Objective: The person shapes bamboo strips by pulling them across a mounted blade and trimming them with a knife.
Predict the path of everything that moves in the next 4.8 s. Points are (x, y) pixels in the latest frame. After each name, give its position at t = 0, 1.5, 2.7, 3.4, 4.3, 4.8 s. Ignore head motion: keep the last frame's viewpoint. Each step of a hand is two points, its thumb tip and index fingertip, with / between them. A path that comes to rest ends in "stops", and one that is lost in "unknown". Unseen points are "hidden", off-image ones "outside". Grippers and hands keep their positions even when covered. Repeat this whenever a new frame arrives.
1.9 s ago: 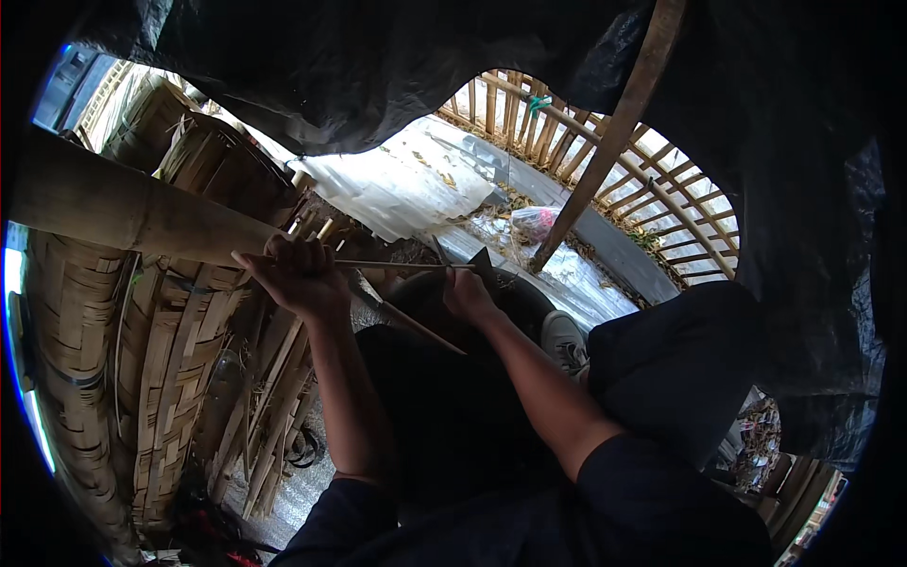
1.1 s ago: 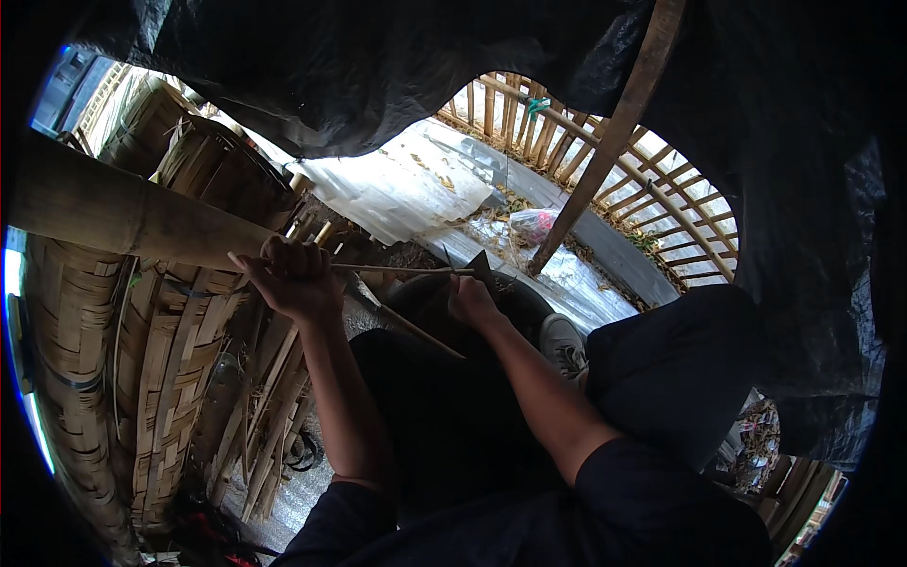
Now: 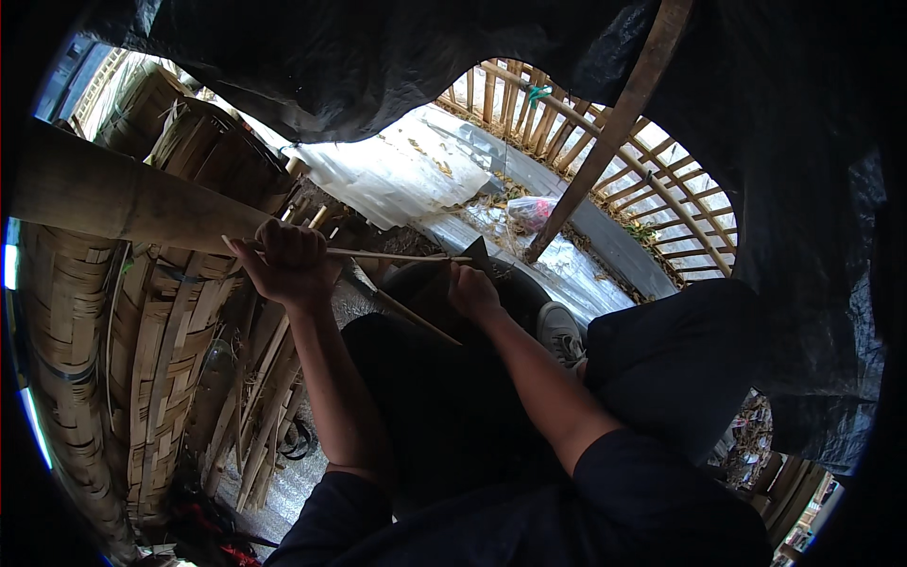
knife with blue handle: (452, 262) (471, 270) (485, 281) (467, 251) (487, 281) (483, 244)
left hand: (222, 243)/(270, 263) (226, 239)/(276, 258) (218, 243)/(264, 262) (237, 234)/(281, 230) (230, 249)/(270, 260) (250, 227)/(298, 238)
right hand: (441, 264)/(447, 279) (459, 266)/(464, 282) (480, 279)/(486, 296) (468, 250)/(466, 269) (487, 278)/(492, 294) (469, 247)/(472, 256)

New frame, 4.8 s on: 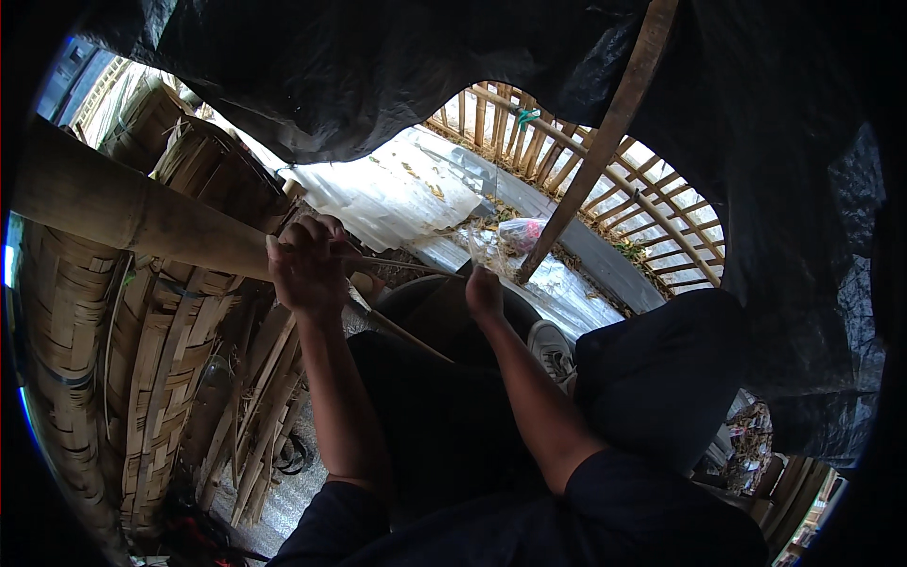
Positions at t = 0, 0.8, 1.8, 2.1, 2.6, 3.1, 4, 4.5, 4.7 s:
thin bamboo strip: (371, 259) (355, 272) (353, 274) (354, 279) (354, 278) (363, 273) (365, 271) (360, 271) (351, 275)
knife with blue handle: (475, 265) (364, 279) (374, 269) (367, 273) (368, 273) (430, 271) (447, 275) (462, 285) (399, 277)
left hand: (254, 245)/(299, 257) (241, 261)/(276, 288) (258, 263)/(290, 289) (253, 269)/(284, 296) (246, 272)/(278, 299) (251, 262)/(281, 293) (249, 262)/(280, 291) (243, 259)/(276, 286) (239, 263)/(271, 290)
right hand: (461, 268)/(465, 276) (358, 287)/(369, 298) (391, 271)/(397, 297) (379, 273)/(387, 297) (380, 278)/(388, 304) (421, 274)/(424, 295) (437, 271)/(441, 292) (453, 279)/(455, 300) (411, 277)/(415, 294)

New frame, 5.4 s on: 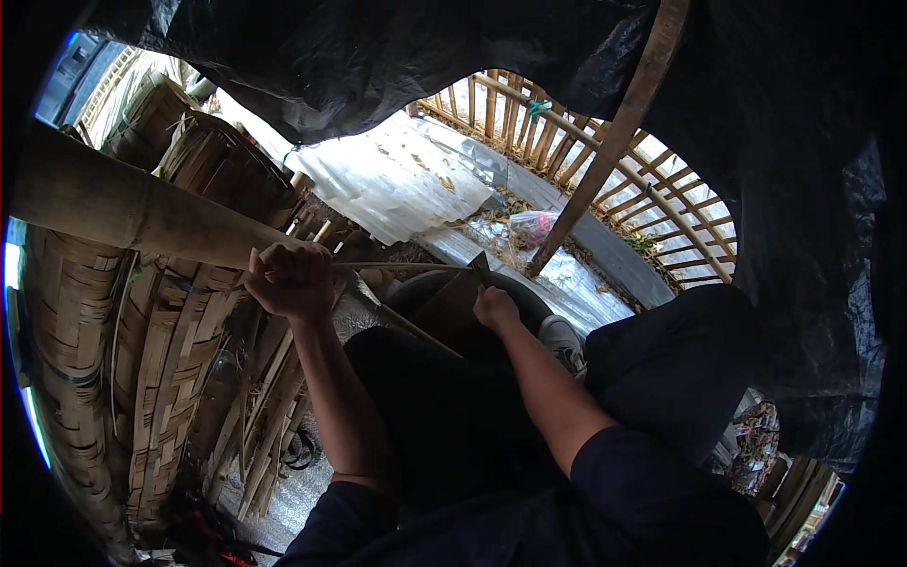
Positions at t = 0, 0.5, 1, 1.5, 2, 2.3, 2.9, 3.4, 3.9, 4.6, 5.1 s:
thin bamboo strip: (368, 265) (367, 264) (369, 268) (379, 273) (375, 270) (380, 265) (371, 267) (364, 268) (367, 267) (366, 266) (385, 257)
knife with blue handle: (479, 285) (382, 260) (384, 262) (446, 271) (419, 265) (438, 260) (394, 268) (380, 269) (417, 264) (491, 284) (508, 284)
right hand: (473, 279)/(476, 295) (390, 257)/(395, 285) (393, 263)/(400, 284) (437, 267)/(443, 286) (413, 267)/(422, 289) (431, 264)/(434, 280) (405, 266)/(410, 291) (397, 269)/(405, 291) (431, 265)/(433, 283) (490, 282)/(493, 300) (510, 282)/(501, 300)

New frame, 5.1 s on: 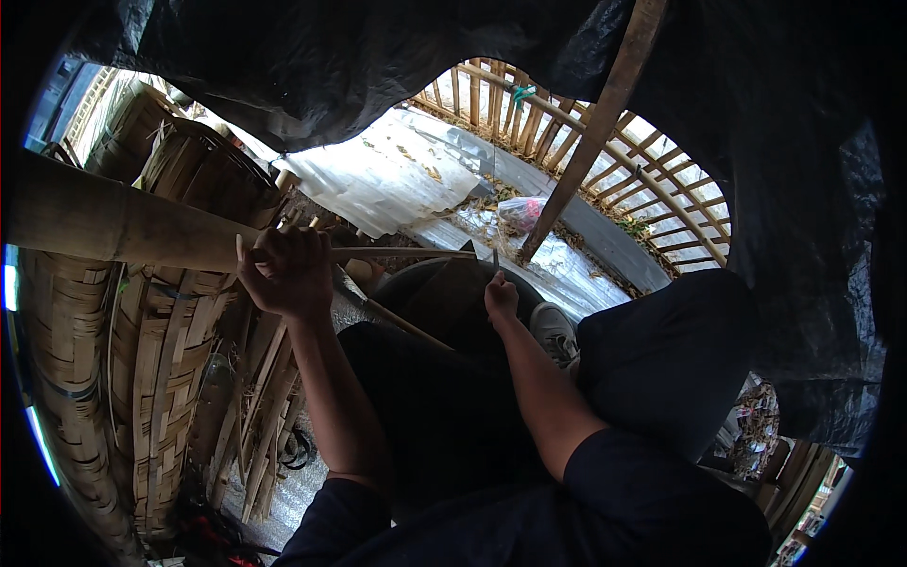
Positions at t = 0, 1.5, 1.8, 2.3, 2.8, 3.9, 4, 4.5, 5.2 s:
thin bamboo strip: (363, 251) (433, 249) (408, 255) (432, 246) (431, 251) (393, 268) (401, 268) (345, 295) (352, 273)
knife with blue handle: (497, 272) (482, 244) (465, 214) (449, 231) (450, 257) (412, 264) (426, 271) (417, 287) (413, 251)
left hand: (234, 247)/(274, 269) (370, 149)/(391, 205) (337, 152)/(365, 210) (399, 138)/(415, 201) (372, 142)/(393, 197) (280, 211)/(323, 252) (284, 214)/(328, 254) (232, 283)/(279, 299) (258, 257)/(303, 278)
right hand: (499, 270)/(491, 288) (480, 244)/(481, 260) (469, 215)/(465, 241) (451, 243)/(453, 246) (449, 258)/(454, 267) (407, 274)/(413, 282) (418, 283)/(423, 283) (417, 296)/(425, 300) (416, 257)/(421, 271)

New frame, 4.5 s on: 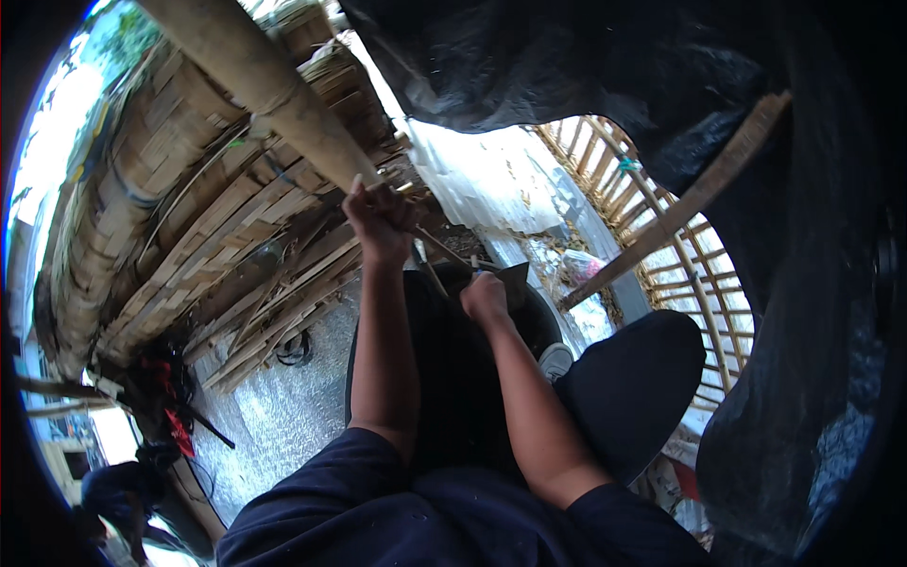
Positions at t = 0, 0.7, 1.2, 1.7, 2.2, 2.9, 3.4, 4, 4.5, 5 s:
thin bamboo strip: (428, 237) (441, 225) (439, 226) (439, 225) (434, 212) (458, 214) (446, 219) (448, 220) (444, 216) (457, 228)
knife with blue handle: (475, 272) (488, 240) (465, 249) (498, 265) (500, 242) (522, 194) (475, 168) (470, 157) (467, 162) (481, 177)
left hand: (352, 182)/(379, 213) (380, 177)/(403, 210) (367, 174)/(387, 207) (368, 171)/(387, 203) (372, 165)/(396, 189) (492, 226)/(490, 215) (460, 191)/(461, 196) (454, 183)/(457, 191) (452, 186)/(451, 197) (464, 200)/(460, 206)
right hand: (471, 278)/(474, 286) (488, 246)/(485, 259) (469, 256)/(473, 267) (495, 268)/(495, 279) (505, 240)/(490, 255) (533, 201)/(513, 180) (463, 246)/(480, 243) (434, 276)/(443, 272) (575, 244)/(531, 220) (573, 224)/(531, 187)

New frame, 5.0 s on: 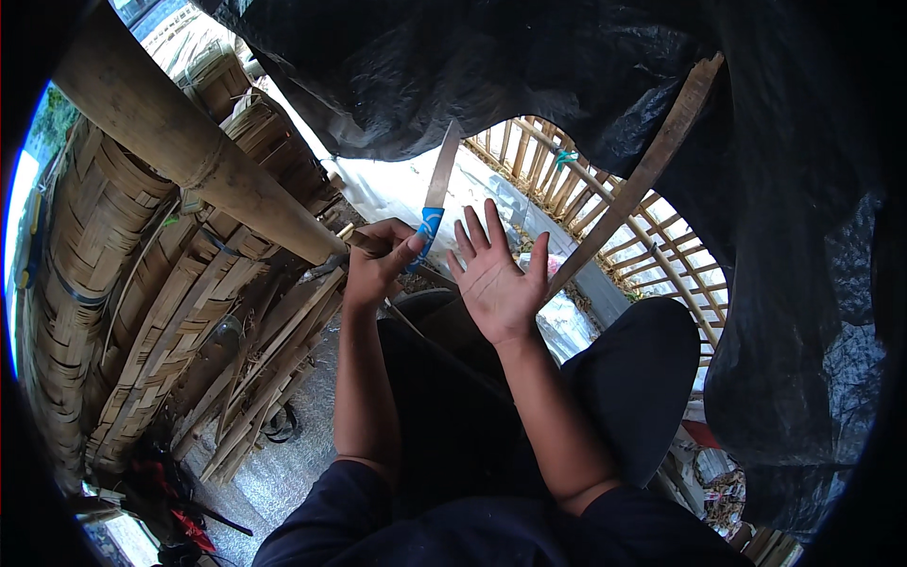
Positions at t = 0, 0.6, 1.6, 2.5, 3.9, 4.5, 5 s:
thin bamboo strip: (419, 269) (402, 269) (420, 271) (417, 261) (418, 268) (439, 294) (446, 332)
knife with blue handle: (432, 210) (401, 198) (433, 211) (510, 244) (494, 243) (565, 217) (619, 350)
left hand: (421, 238)/(416, 246) (392, 229)/(388, 245) (421, 241)/(411, 251) (333, 219)/(418, 233) (367, 211)/(407, 237) (418, 220)/(424, 258) (404, 301)/(427, 312)
right hand: (538, 238)/(484, 208) (454, 316)/(435, 317) (541, 229)/(489, 198) (504, 243)/(493, 247) (487, 246)/(475, 254) (558, 223)/(540, 233) (616, 365)/(586, 366)

